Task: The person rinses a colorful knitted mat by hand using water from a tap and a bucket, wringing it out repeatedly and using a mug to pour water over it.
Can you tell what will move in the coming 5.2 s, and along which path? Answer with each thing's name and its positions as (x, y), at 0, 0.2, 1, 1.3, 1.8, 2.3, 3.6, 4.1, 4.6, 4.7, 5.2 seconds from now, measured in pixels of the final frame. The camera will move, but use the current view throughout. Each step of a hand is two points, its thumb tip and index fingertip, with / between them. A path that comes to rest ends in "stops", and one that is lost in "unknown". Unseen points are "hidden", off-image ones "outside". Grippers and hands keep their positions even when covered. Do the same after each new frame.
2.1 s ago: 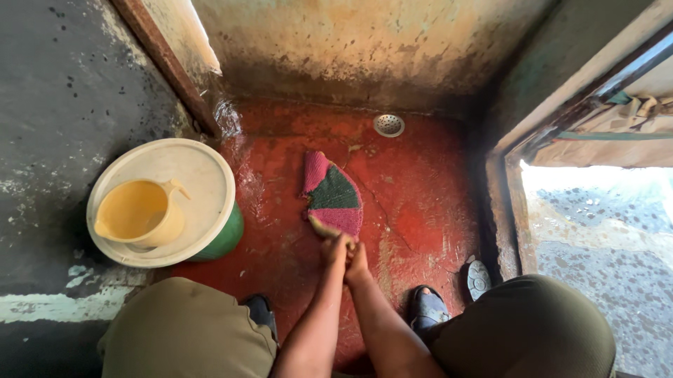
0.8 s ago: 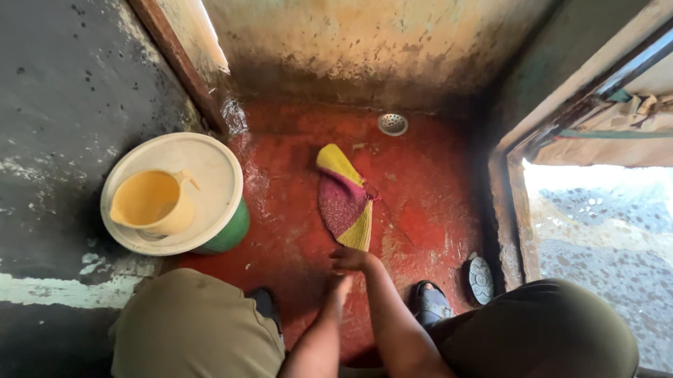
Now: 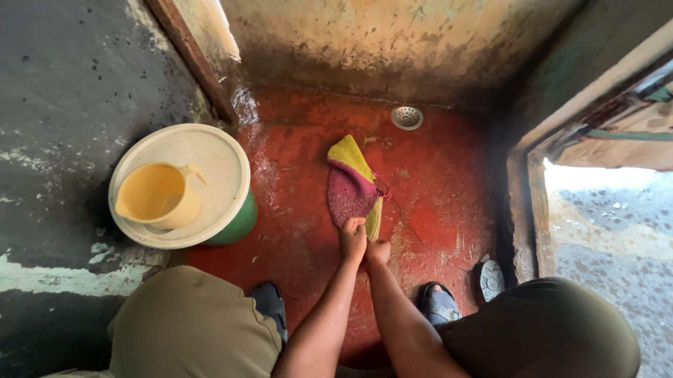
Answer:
colorful knitted mat: (352, 187) (354, 182) (586, 168) (406, 135) (356, 201) (357, 202) (401, 132) (357, 195) (360, 201) (359, 202) (373, 187)
left hand: (361, 222)/(363, 217) (368, 217)/(360, 210) (462, 225)/(463, 164) (403, 209)/(398, 199) (367, 218)/(374, 222) (355, 249)/(334, 245) (388, 221)/(397, 231) (354, 233)/(361, 247) (370, 241)/(369, 241) (371, 241)/(369, 240) (425, 215)/(409, 204)
right hand: (365, 232)/(368, 240) (371, 214)/(364, 218) (470, 166)/(496, 153) (386, 202)/(391, 181) (368, 211)/(369, 206) (388, 187)/(382, 182) (385, 203)/(387, 177) (344, 223)/(340, 218) (384, 235)/(383, 239) (374, 241)/(374, 246) (406, 199)/(397, 196)

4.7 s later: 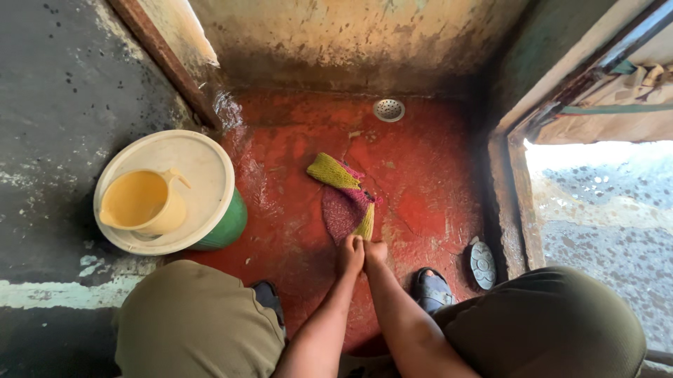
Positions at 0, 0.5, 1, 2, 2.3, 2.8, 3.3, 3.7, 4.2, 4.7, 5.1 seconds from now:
colorful knitted mat: (346, 197) (355, 181) (568, 140) (343, 189) (349, 195) (349, 180) (525, 171) (363, 123) (335, 191) (336, 193) (334, 178)
left hand: (359, 235)/(358, 235) (405, 205)/(390, 196) (471, 220)/(460, 154) (352, 224)/(356, 231) (350, 246)/(333, 243) (370, 201)/(366, 194) (441, 175)/(454, 146) (372, 214)/(379, 215) (338, 233)/(347, 242) (343, 230)/(346, 238) (366, 201)/(357, 191)
right hand: (364, 235)/(364, 240) (391, 191)/(381, 189) (428, 163)/(425, 150) (362, 214)/(358, 216) (376, 241)/(377, 243) (396, 227)/(367, 222) (493, 150)/(515, 131) (355, 188)/(351, 164) (332, 216)/(330, 211) (359, 230)/(370, 240) (370, 193)/(358, 191)

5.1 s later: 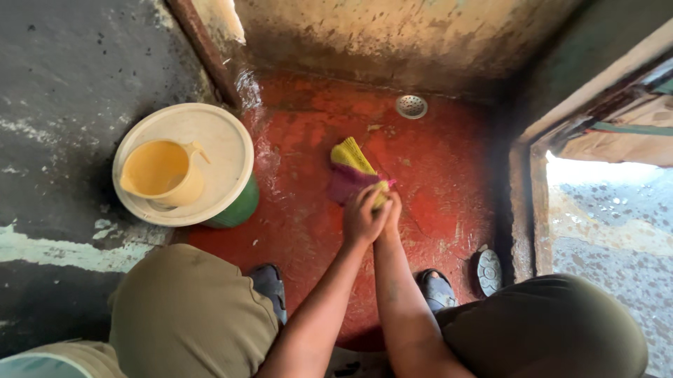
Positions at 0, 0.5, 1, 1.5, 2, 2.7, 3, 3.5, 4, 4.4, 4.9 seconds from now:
colorful knitted mat: (355, 175) (530, 197) (373, 156) (344, 185) (347, 183) (435, 177) (632, 189) (344, 192) (336, 190) (336, 185) (378, 176)
left hand: (388, 203)/(380, 191) (541, 260)/(538, 192) (382, 202)/(372, 200) (356, 223)/(355, 237) (345, 224)/(342, 228) (484, 222)/(470, 186) (502, 225)/(511, 159) (344, 245)/(355, 270) (354, 245)/(351, 258) (347, 232)/(343, 234) (427, 194)/(416, 194)
right hand: (388, 194)/(376, 191) (519, 204)/(501, 186) (372, 205)/(374, 199) (367, 219)/(371, 225) (353, 221)/(348, 225) (456, 177)/(444, 172) (522, 165)/(510, 155) (341, 267)/(338, 264) (370, 235)/(382, 243) (357, 228)/(356, 234) (426, 176)/(417, 161)

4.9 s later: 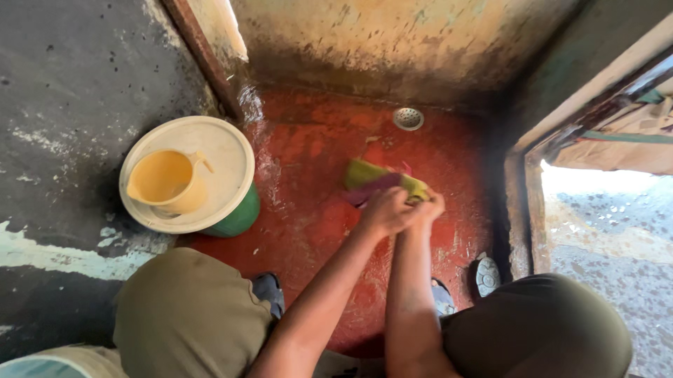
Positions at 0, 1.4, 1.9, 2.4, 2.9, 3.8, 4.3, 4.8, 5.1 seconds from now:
colorful knitted mat: (379, 183) (361, 192) (362, 194) (389, 192) (524, 131) (353, 205) (351, 177) (489, 208) (555, 138)
left hand: (426, 200)/(415, 201) (351, 240)/(353, 252) (359, 235)/(341, 234) (429, 201)/(432, 192) (423, 215)/(435, 215) (351, 237)/(352, 249) (377, 192)/(369, 178) (515, 236)/(516, 198) (458, 192)/(453, 171)
right hand: (424, 182)/(416, 168) (430, 180)/(414, 166) (384, 254)/(363, 254) (437, 204)/(412, 191) (440, 147)/(474, 119) (360, 243)/(366, 255) (383, 183)/(377, 182) (521, 189)/(504, 187) (466, 160)/(470, 168)

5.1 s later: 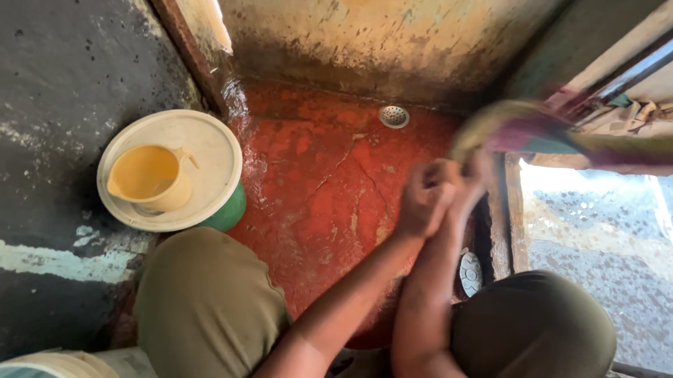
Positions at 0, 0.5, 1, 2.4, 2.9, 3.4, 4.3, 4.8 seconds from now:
colorful knitted mat: (542, 134) (340, 195) (343, 191) (347, 179) (513, 219) (350, 170) (341, 190) (373, 188)
left hand: (449, 187)/(444, 167) (325, 236)/(326, 241) (338, 241)/(335, 248) (363, 199)/(352, 199) (343, 211)/(334, 207) (351, 248)/(342, 242) (342, 252)/(337, 254) (351, 259)/(346, 260)
right hand: (456, 156)/(460, 164) (318, 231)/(328, 206) (362, 234)/(363, 233) (395, 163)/(389, 158) (515, 185)/(517, 177) (348, 221)/(355, 213) (356, 216)/(348, 216) (449, 178)/(452, 176)

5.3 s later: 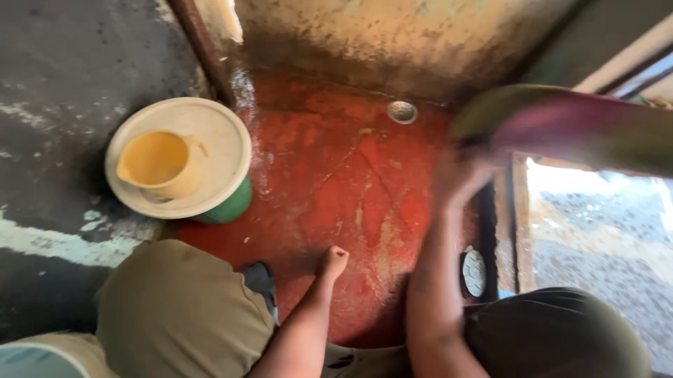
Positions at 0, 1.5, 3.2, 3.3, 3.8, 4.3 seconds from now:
colorful knitted mat: (563, 124) (348, 194) (344, 164) (335, 189) (333, 192) (424, 195)
left hand: (350, 251)/(347, 252) (361, 227)/(363, 230) (367, 227)/(368, 228) (346, 236)/(345, 239) (341, 221)/(343, 224) (370, 193)/(373, 197)
right hand: (457, 149)/(468, 146) (371, 229)/(374, 227) (357, 211)/(353, 202) (339, 234)/(348, 214) (353, 215)/(346, 216) (474, 178)/(479, 181)

